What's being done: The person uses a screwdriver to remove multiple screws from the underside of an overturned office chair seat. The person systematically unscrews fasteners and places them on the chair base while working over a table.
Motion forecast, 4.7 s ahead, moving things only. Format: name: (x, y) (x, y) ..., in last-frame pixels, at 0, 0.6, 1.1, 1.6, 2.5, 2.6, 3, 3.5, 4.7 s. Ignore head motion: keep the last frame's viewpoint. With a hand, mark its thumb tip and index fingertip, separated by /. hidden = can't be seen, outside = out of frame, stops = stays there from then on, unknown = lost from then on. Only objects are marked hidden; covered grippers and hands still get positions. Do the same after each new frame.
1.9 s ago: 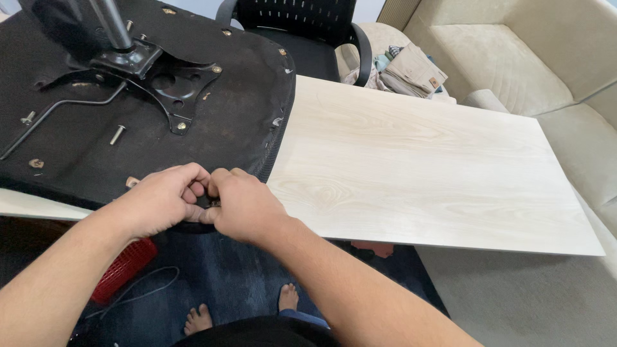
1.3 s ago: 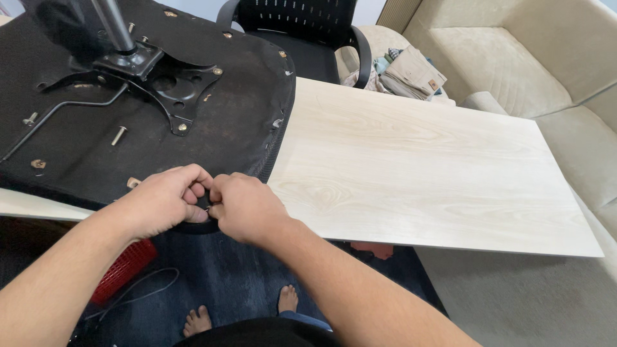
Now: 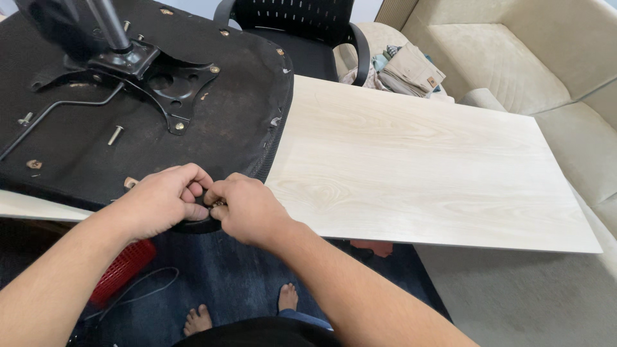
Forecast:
black office chair seat with metal base: (143, 101) (143, 101) (143, 101) (143, 101) (143, 101) (143, 101) (140, 106) (139, 104) (130, 117)
black-handled screwdriver: hidden (292, 265) (267, 253) (268, 252) (256, 254) (261, 252) (290, 227) (286, 232) (275, 231)
short screw with nut: (216, 203) (218, 196) (214, 188) (193, 176) (154, 154) (116, 135) (106, 126) stops
left hand: (210, 216)/(210, 192) (218, 208)/(209, 197) (211, 189)/(215, 194) (212, 193)/(214, 193) (163, 164)/(156, 158) (132, 148)/(110, 136) (111, 189)/(27, 179) (110, 183)/(11, 187) (51, 175)/(32, 181)
right hand: (216, 211)/(210, 201) (222, 198)/(218, 190) (210, 198)/(216, 186) (208, 201)/(213, 192) (205, 178)/(205, 176) (215, 175)/(216, 175) (240, 160)/(271, 140) (240, 159)/(251, 175) (237, 155)/(260, 154)

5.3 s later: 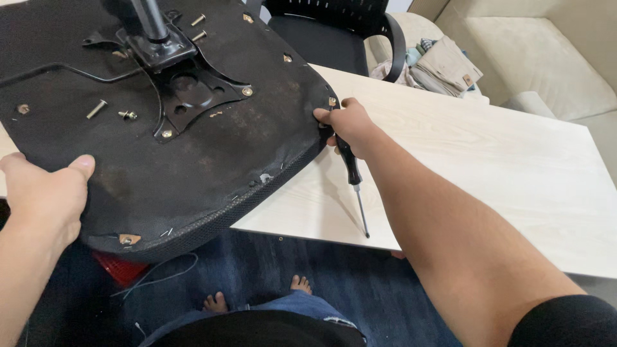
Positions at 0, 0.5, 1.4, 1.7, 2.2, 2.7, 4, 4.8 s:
black office chair seat with metal base: (159, 101) (160, 98) (160, 113) (155, 121) (151, 128) stops
black-handled screwdriver: (354, 177) (351, 181) (343, 226) (267, 179) (132, 109) (118, 108) hidden hidden
left hand: (84, 165)/(16, 152) (71, 157)/(27, 167) (74, 147)/(33, 115) (137, 152)/(126, 122) (140, 149)/(144, 134) (149, 148)/(146, 140) (156, 143)/(150, 142) (151, 144)/(145, 143)
right hand: (315, 113)/(333, 113) (314, 116)/(323, 122) (314, 152)/(334, 141) (228, 62)/(240, 63) outside outside (83, 73)/(64, 38) (48, 75)/(36, 39)

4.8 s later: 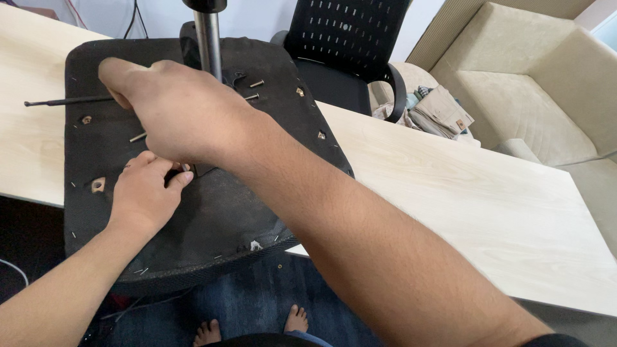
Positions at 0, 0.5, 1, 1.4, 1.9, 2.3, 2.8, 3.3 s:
black-handled screwdriver: hidden hidden (179, 155) (181, 162) (178, 163) stops
left hand: (187, 175)/(179, 173) (185, 174)/(179, 172) (183, 176)/(178, 173) (185, 178)/(178, 175) (182, 182)/(175, 180) (183, 180)/(176, 177) (185, 169)/(180, 171) (170, 138)/(166, 134)
right hand: (134, 119)/(130, 91) (137, 116)/(122, 86) (111, 99)/(141, 85) (147, 114)/(140, 105) (126, 108)/(139, 85) (150, 136)/(139, 115) (149, 132)/(112, 106) (151, 131)/(127, 102)

